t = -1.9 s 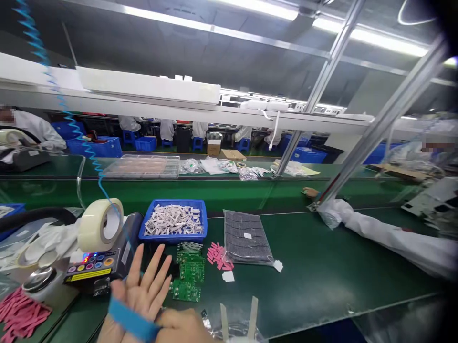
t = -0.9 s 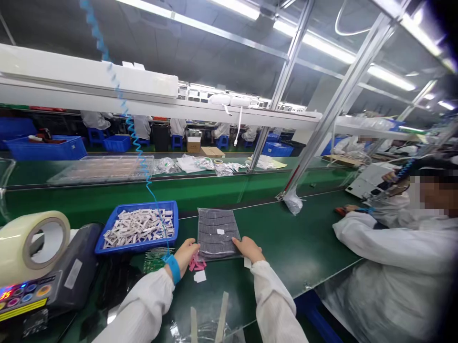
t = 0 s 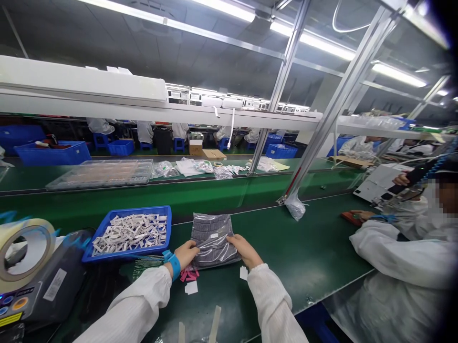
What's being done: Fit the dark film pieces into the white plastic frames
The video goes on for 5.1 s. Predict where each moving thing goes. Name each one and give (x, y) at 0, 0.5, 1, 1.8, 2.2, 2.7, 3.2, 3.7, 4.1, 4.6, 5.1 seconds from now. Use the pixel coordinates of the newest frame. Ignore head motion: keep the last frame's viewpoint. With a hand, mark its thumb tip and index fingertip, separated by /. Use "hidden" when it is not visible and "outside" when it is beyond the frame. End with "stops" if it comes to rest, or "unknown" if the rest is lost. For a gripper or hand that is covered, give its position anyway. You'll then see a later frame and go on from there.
clear plastic bag of stacked sheets: (213, 239) (214, 236) (216, 243) (215, 236) (216, 233) (215, 227) (215, 222) (215, 222) (214, 223) (213, 228) (211, 230)
pile of white backing sheets: hidden hidden hidden (210, 249) (210, 261) (209, 263) (209, 263) (209, 263) (207, 265) (206, 271) (203, 269)
left hand: (198, 243)/(197, 242) (198, 235)/(199, 235) (205, 231)/(210, 234) (201, 226)/(204, 229) unknown
right hand: (226, 235)/(224, 236) (231, 230)/(228, 231) (231, 227)/(227, 232) (230, 222)/(227, 229) (233, 226)/(231, 230) (229, 223)/(227, 224) (231, 213)/(231, 215) (233, 229)/(232, 226) (214, 243)/(215, 233) (192, 250)/(191, 245) (204, 252)/(198, 246)

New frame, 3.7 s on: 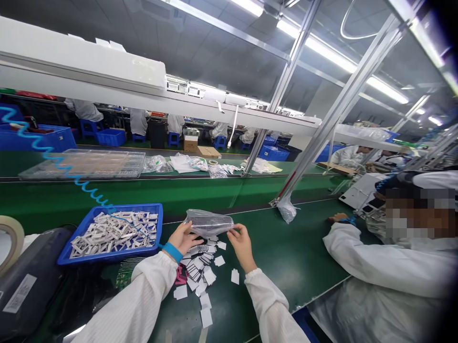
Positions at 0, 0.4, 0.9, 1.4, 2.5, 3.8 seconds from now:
clear plastic bag of stacked sheets: (210, 224) (208, 225) (207, 230) (205, 231) stops
pile of white backing sheets: (201, 268) (199, 270) (197, 275) (195, 275) (186, 268) (186, 268)
left hand: (192, 220)/(195, 219) (187, 218)/(192, 217) (184, 221)/(189, 220) (186, 222)/(190, 222) outside outside
right hand: (227, 232)/(227, 229) (207, 245)/(208, 235) (183, 252)/(182, 246) (197, 256)/(190, 249) (186, 292)/(188, 271) (100, 330)/(115, 328)

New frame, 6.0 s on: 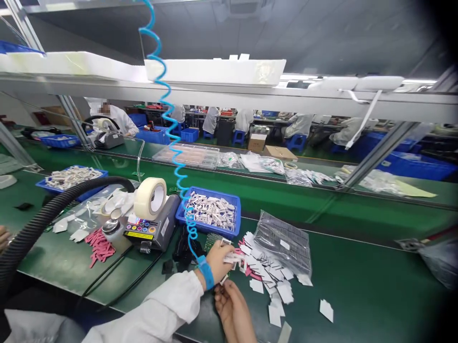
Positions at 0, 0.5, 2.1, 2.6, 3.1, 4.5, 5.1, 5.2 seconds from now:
handful of white plastic frames: (236, 258) (241, 270) (229, 272) stops
white plastic frame: (224, 280) (238, 279) outside outside outside outside outside outside
left hand: (233, 264)/(238, 255) (240, 259)/(243, 250) outside outside outside/(129, 335) unknown
right hand: (227, 282)/(224, 285) (249, 281)/(248, 281) outside outside outside outside outside outside

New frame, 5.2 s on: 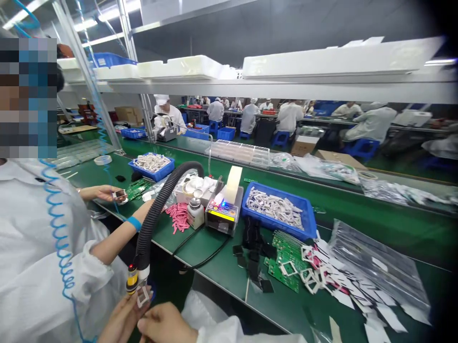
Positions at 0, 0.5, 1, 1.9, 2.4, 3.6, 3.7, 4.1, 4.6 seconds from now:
white plastic frame: (142, 296) (280, 332) (348, 341) outside (258, 271) (308, 312) (305, 311) (313, 316) (327, 327)
dark film piece: hidden (325, 324) (365, 339) (334, 320) (267, 264) (322, 313) (321, 312) (327, 302) (329, 309)
left hand: (140, 291)/(149, 290) (284, 320)/(303, 329) (345, 331)/outside (343, 342)/outside (252, 258)/(264, 263) (295, 292)/(320, 317) (292, 295)/(318, 318) (310, 306)/(333, 342) (326, 333)/outside
right hand: (131, 319)/(140, 333) (314, 333)/(312, 296) outside/(346, 309) (330, 306)/(335, 326) (291, 310)/(289, 310) outside/(319, 303) outside/(318, 302) (346, 316)/(332, 300) (328, 297)/(334, 310)

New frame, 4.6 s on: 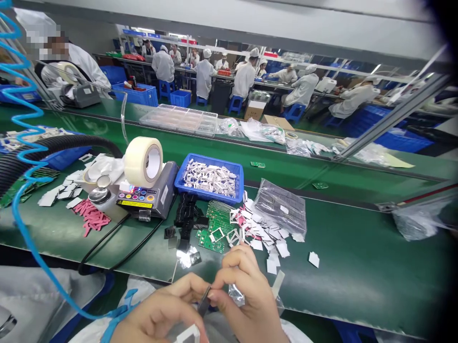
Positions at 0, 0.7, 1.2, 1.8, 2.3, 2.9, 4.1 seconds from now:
white plastic frame: (188, 336) (181, 302) (173, 293) (184, 286) (206, 317) (201, 305) (195, 277)
dark film piece: (205, 301) (199, 277) (200, 277) (211, 276) (207, 312) (201, 306) (195, 277)
clear protective film: (236, 295) (235, 287) (234, 281) (231, 281) hidden hidden hidden
left hand: outside (179, 288)/(197, 299) (169, 273)/(192, 276) (180, 270)/(199, 277) (214, 289)/(224, 319) (206, 276)/(218, 294) (187, 265)/(203, 263)
right hand: (210, 283)/(217, 291) (215, 290)/(215, 297) (214, 302)/(214, 252) (219, 288)/(216, 257) (214, 300)/(194, 296) outside/(188, 292) (252, 237)/(253, 241)

